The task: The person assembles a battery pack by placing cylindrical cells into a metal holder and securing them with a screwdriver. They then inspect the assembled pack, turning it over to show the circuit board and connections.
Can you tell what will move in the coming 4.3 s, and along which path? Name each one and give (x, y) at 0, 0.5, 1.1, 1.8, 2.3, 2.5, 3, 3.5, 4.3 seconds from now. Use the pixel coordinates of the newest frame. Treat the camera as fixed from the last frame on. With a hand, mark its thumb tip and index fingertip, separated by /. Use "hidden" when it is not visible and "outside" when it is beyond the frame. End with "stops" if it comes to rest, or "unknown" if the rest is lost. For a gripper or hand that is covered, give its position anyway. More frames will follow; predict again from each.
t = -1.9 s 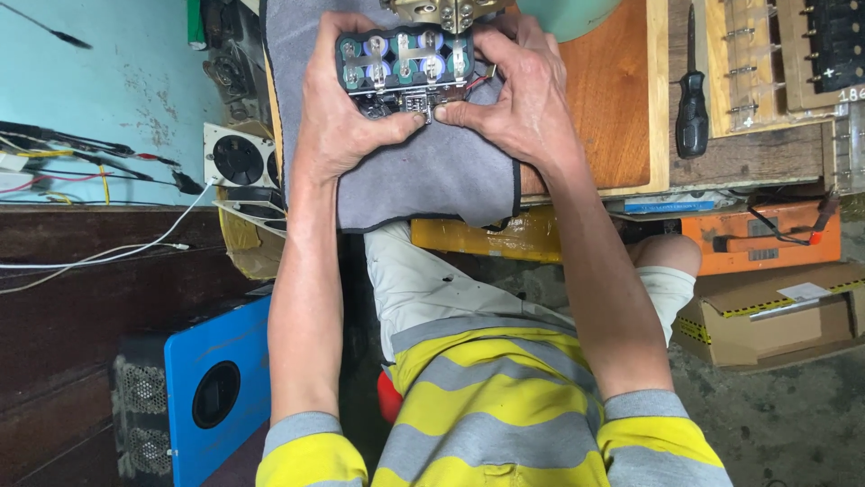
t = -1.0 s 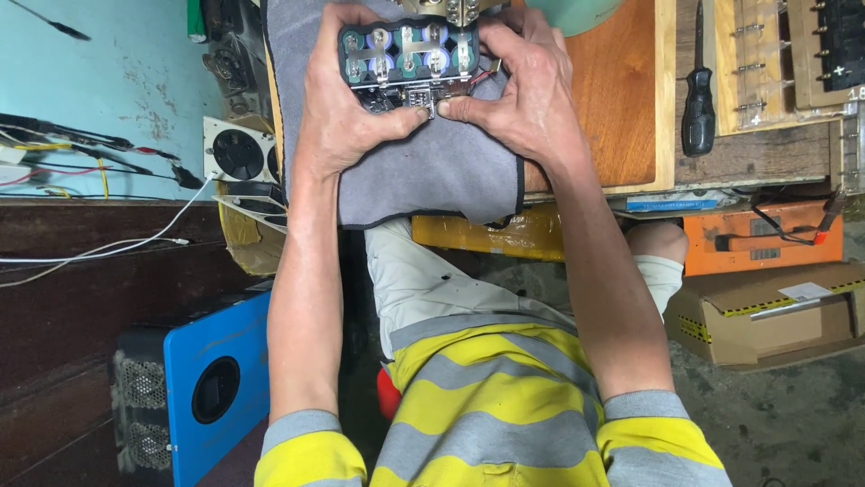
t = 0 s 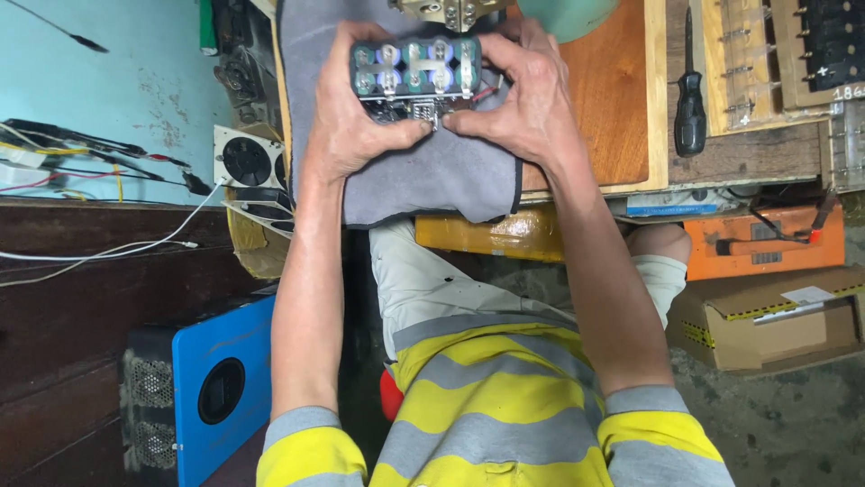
battery pack with purple cells and circuit board: (415, 76) (431, 141) (407, 180) (332, 328) (338, 345) (344, 336) (344, 224) (415, 185) (410, 170)
grey cloth with black trim: (406, 160) (406, 160) (406, 160) (320, 154) hidden hidden hidden (243, 108) hidden
left hand: (425, 124)/(386, 43) (435, 179)/(402, 120) (399, 214)/(372, 165) (359, 354)/(311, 331) (358, 373)/(320, 347) (359, 365)/(326, 337) (302, 226)/(329, 209) (357, 164)/(400, 162) (330, 173)/(422, 191)
right hand: (446, 118)/(462, 61) (447, 155)/(449, 96) (459, 144)/(459, 57) (383, 83)/(402, 110) unknown

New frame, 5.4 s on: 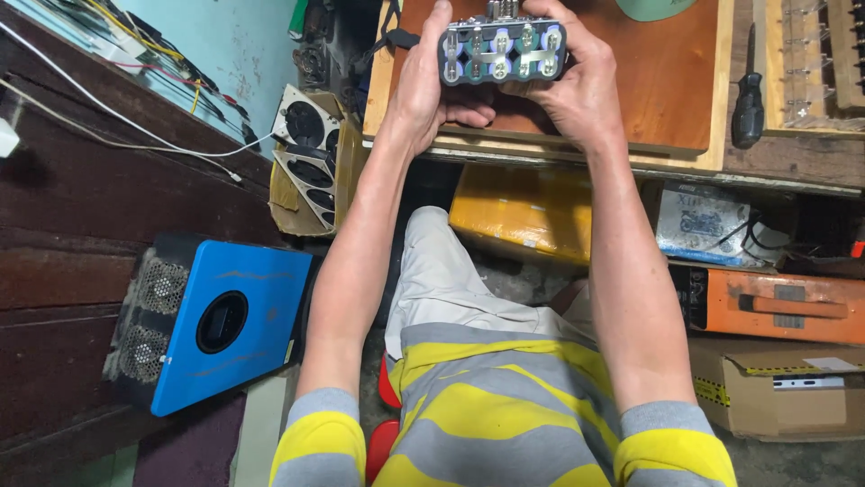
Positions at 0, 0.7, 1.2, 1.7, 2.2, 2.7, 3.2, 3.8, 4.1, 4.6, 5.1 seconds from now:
battery pack with purple cells and circuit board: (503, 50) (503, 50) (494, 55) (476, 40) (528, 41) (537, 37) (523, 45) stops
left hand: (445, 8)/(492, 62) (445, 15)/(490, 57) (463, 57)/(448, 22) (493, 84)/(443, 49) (499, 68)/outside (524, 73)/(497, 10) (506, 56)/(489, 18) stops
right hand: (498, 83)/(520, 19) (496, 77)/(528, 42) (527, 67)/(557, 0) (500, 94)/outside (499, 104)/outside (519, 65)/(573, 16) (509, 77)/outside (511, 70)/outside (511, 71)/outside (512, 70)/outside (511, 70)/(557, 1)

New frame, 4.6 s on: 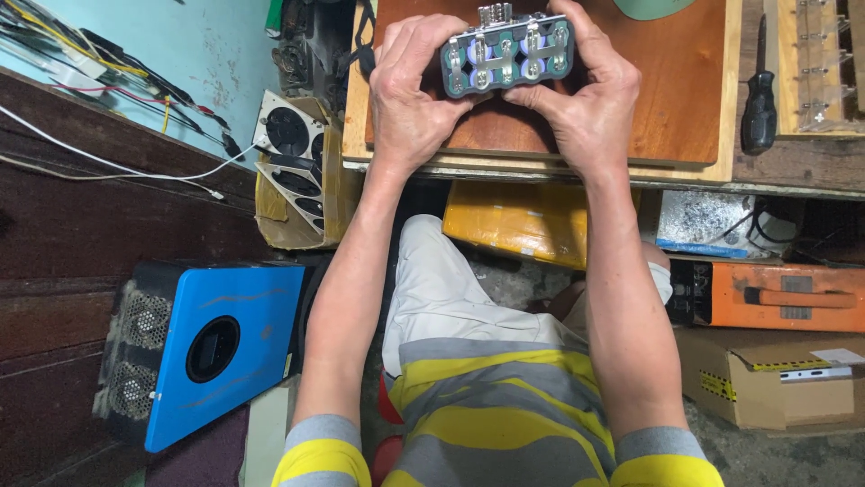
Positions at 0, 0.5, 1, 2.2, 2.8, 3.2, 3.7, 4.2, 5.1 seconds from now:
black-handled screwdriver: (760, 97) (760, 97) (760, 97) (760, 97) (760, 97) (760, 97) (760, 97) (764, 102) (751, 115)
left hand: (493, 78)/(467, 33) (497, 74)/(467, 31) (490, 80)/(456, 39) (492, 79)/(460, 46) (489, 80)/(458, 41) (489, 80)/(458, 37) (497, 83)/(461, 22) (504, 90)/(467, 31) (514, 92)/(479, 33)
right hand: (499, 87)/(553, 1) (498, 88)/(546, 10) (498, 82)/(535, 53) (498, 80)/(537, 56) (498, 85)/(533, 47) (538, 80)/(542, 70) (544, 81)/(573, 25) (762, 124)/(780, 115) (751, 137)/(772, 147)

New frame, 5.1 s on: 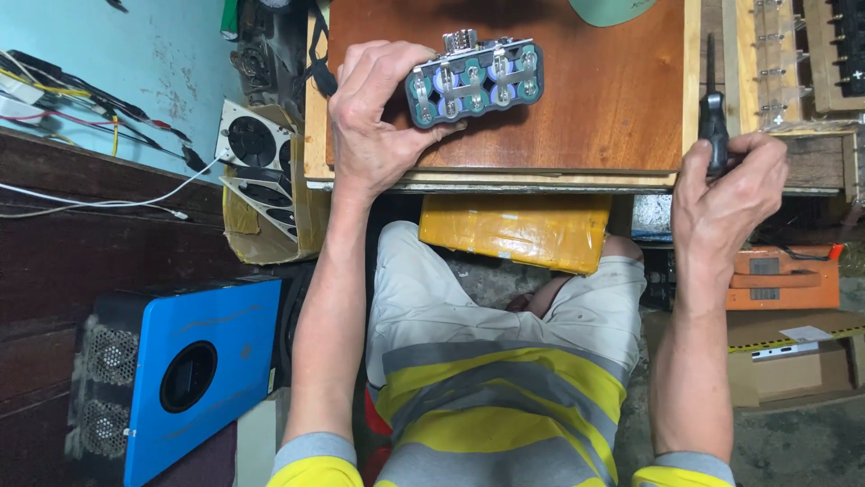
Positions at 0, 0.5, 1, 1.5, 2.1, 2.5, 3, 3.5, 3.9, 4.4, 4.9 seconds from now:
battery pack with purple cells and circuit board: (474, 82) (474, 80) (476, 76) (474, 74) (472, 76) (472, 76) (472, 74) (470, 70) (459, 61) stops
black-handled screwdriver: (712, 116) (714, 120) (754, 185) (794, 135) (613, 156) (765, 158) (730, 137) (680, 164) (656, 193) (581, 201) (527, 190)
left hand: (472, 115)/(431, 57) (471, 112)/(432, 55) (473, 112)/(434, 50) (470, 110)/(431, 50) (469, 110)/(427, 50) (468, 110)/(426, 49) (468, 111)/(425, 50) (464, 108)/(422, 46) (453, 93)/(413, 39) stops
right hand: (712, 142)/(732, 151) (706, 147)/(693, 141) (720, 187)/(772, 189) (819, 207)/(810, 154) (636, 144)/(646, 148) (727, 134)/(771, 136) (748, 139)/(756, 122) (641, 133)/(643, 133) (618, 152)/(638, 157) (542, 159)/(553, 158) (491, 143)/(497, 144)

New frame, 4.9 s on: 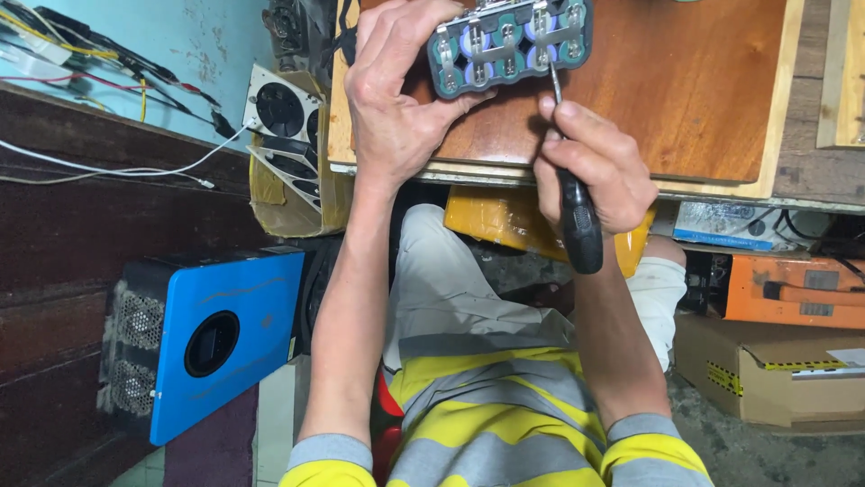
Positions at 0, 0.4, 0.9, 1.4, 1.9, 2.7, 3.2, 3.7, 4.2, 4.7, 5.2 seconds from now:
left hand: (499, 78)/(458, 11) (502, 78)/(461, 14) (497, 72)/(462, 18) (501, 74)/(463, 18) (495, 69)/(465, 24) stops
right hand: (538, 139)/(545, 142) (527, 150)/(534, 147) (546, 127)/(539, 149) (542, 135)/(534, 155) (554, 133)/(537, 155) (524, 172)/(539, 157) (526, 155)/(538, 153) (573, 134)/(548, 152) (555, 138)/(538, 155) (551, 134)/(535, 148) (561, 129)/(539, 150)

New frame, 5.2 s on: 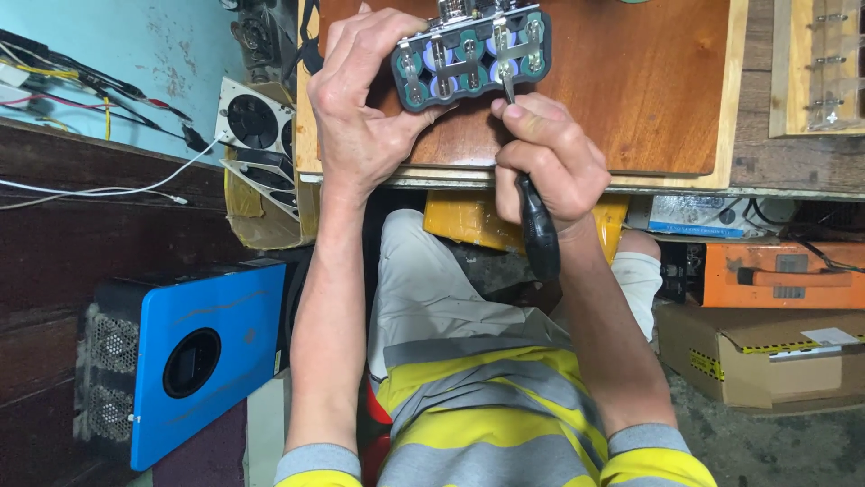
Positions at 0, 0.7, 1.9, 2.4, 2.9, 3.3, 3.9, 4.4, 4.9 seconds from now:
battery pack with purple cells and circuit board: (472, 57) (472, 56) (472, 56) (471, 52) (474, 42) (476, 58) (318, 66) hidden hidden
black-handled screwdriver: (535, 210) (526, 209) (535, 206) (617, 203) (747, 92) (739, 70) (726, 72) (714, 66) (719, 65)
left hand: (461, 83)/(424, 31) (462, 83)/(425, 31) (465, 85)/(426, 31) (459, 82)/(423, 23) (465, 79)/(421, 17) (457, 74)/(424, 20) (271, 102)/(194, 22) unknown
right hand: (522, 132)/(502, 153) (518, 132)/(500, 152) (525, 127)/(502, 149) (588, 136)/(579, 145) (748, 40)/(736, 41) (773, 6)/(751, 6) (753, 32)/(738, 12) (747, 29)/(722, 10) (749, 33)/(731, 12)

